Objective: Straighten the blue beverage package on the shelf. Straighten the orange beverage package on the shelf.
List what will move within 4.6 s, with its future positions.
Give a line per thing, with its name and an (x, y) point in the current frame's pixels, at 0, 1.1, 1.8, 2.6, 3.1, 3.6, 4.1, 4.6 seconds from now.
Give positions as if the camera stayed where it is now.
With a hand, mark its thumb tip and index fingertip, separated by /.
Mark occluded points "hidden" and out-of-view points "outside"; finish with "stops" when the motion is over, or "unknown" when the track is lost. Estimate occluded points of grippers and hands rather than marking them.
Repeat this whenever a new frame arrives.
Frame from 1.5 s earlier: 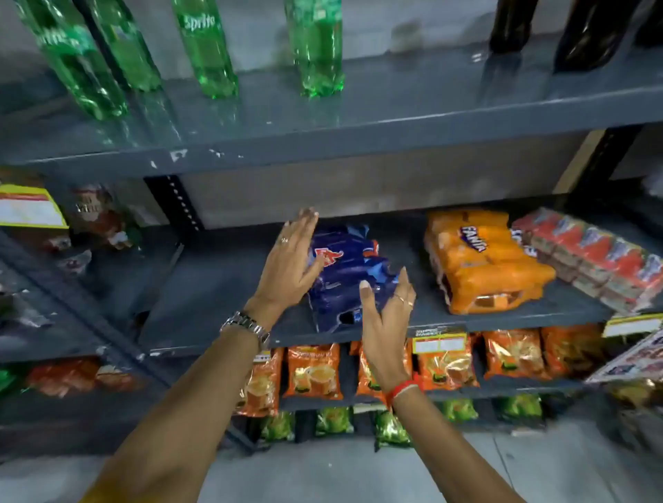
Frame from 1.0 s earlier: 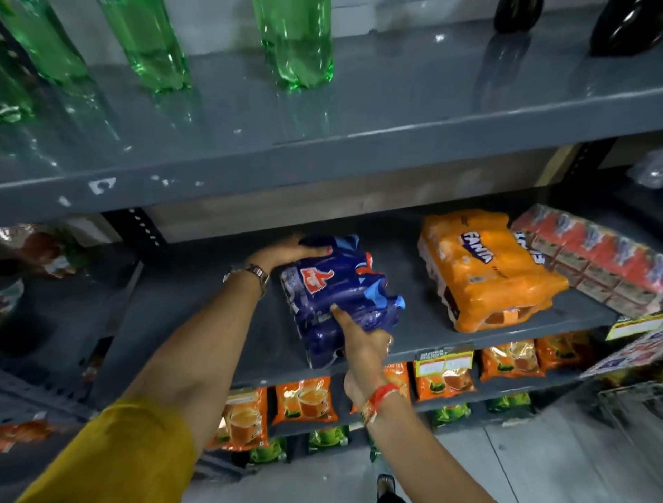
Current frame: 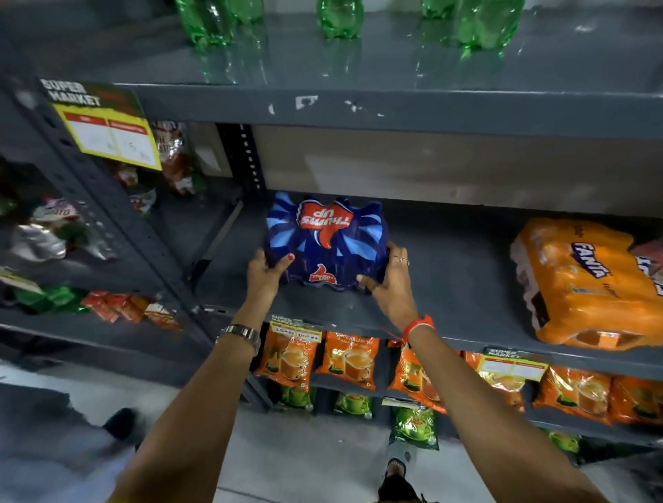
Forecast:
blue Thums Up bottle pack: (326, 242) (319, 238) (313, 237) (304, 251) (316, 255) stops
orange Fanta bottle pack: (590, 282) (590, 282) (590, 282) (590, 282) (597, 285) (556, 270) (532, 250) (511, 249)
left hand: (292, 259)/(279, 254) (263, 249)/(267, 228) (270, 230)/(265, 228) (260, 246)/(252, 239) (480, 252)/(478, 236) (631, 236)/(592, 240) (532, 243)/(505, 235) (512, 275)/(483, 253)
right hand: (356, 275)/(378, 243) (326, 283)/(318, 267) (353, 232)/(363, 232) (361, 262)/(368, 247) (575, 341)/(558, 326) (636, 288)/(641, 308) (623, 273)/(641, 261) (584, 290)/(605, 257)

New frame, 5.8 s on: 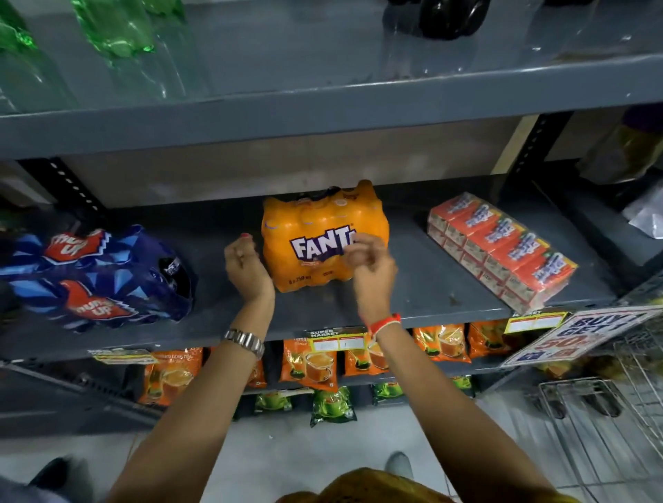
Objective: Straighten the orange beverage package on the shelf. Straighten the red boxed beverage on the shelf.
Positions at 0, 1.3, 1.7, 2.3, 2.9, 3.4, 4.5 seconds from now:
orange Fanta bottle pack: (323, 236) (323, 266) stops
red Maaza juice carton pack: (500, 251) (500, 251) (498, 248) (471, 238) (475, 233) (482, 232) (484, 226)
left hand: (246, 241)/(250, 240) (294, 289)/(275, 280) (483, 227)/(481, 215) (461, 226)/(456, 228) (452, 252)/(434, 230) (531, 247)/(477, 230) (499, 246)/(461, 241)
right hand: (353, 260)/(350, 244) (440, 268)/(457, 259) (533, 272)/(548, 287) (540, 233)/(549, 228) (560, 234)/(570, 214) (575, 220)/(560, 211) (537, 186)/(526, 193)

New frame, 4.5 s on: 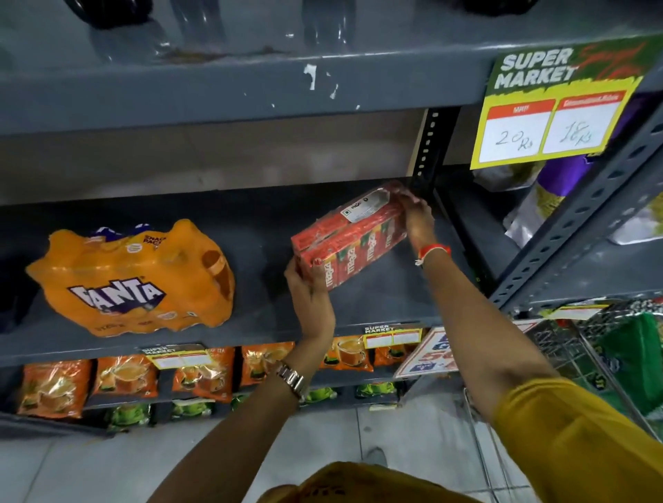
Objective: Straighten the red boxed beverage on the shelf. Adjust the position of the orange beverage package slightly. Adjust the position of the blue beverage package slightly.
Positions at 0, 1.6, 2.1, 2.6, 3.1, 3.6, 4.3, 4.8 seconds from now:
blue Thums Up bottle pack: (12, 296) (12, 296) (12, 296) (12, 296) (12, 296) (12, 296) (12, 296) outside
orange Fanta bottle pack: (135, 280) (135, 280) (135, 280) (135, 280) (138, 281) (122, 286) (111, 288) (111, 288)
red Maaza juice carton pack: (350, 234) (391, 272) (392, 269) (437, 264) (437, 264) (437, 264) (437, 264) hidden
left hand: (319, 261)/(305, 253) (314, 292)/(313, 281) (316, 289)/(315, 276) (72, 341)/(48, 336) (84, 304)/(81, 287) (72, 308)/(68, 288) outside outside
right hand: (398, 193)/(399, 199) (459, 272)/(458, 268) (466, 267)/(468, 263) (258, 308)/(275, 296) (194, 280)/(215, 271) (172, 287)/(196, 277) outside outside

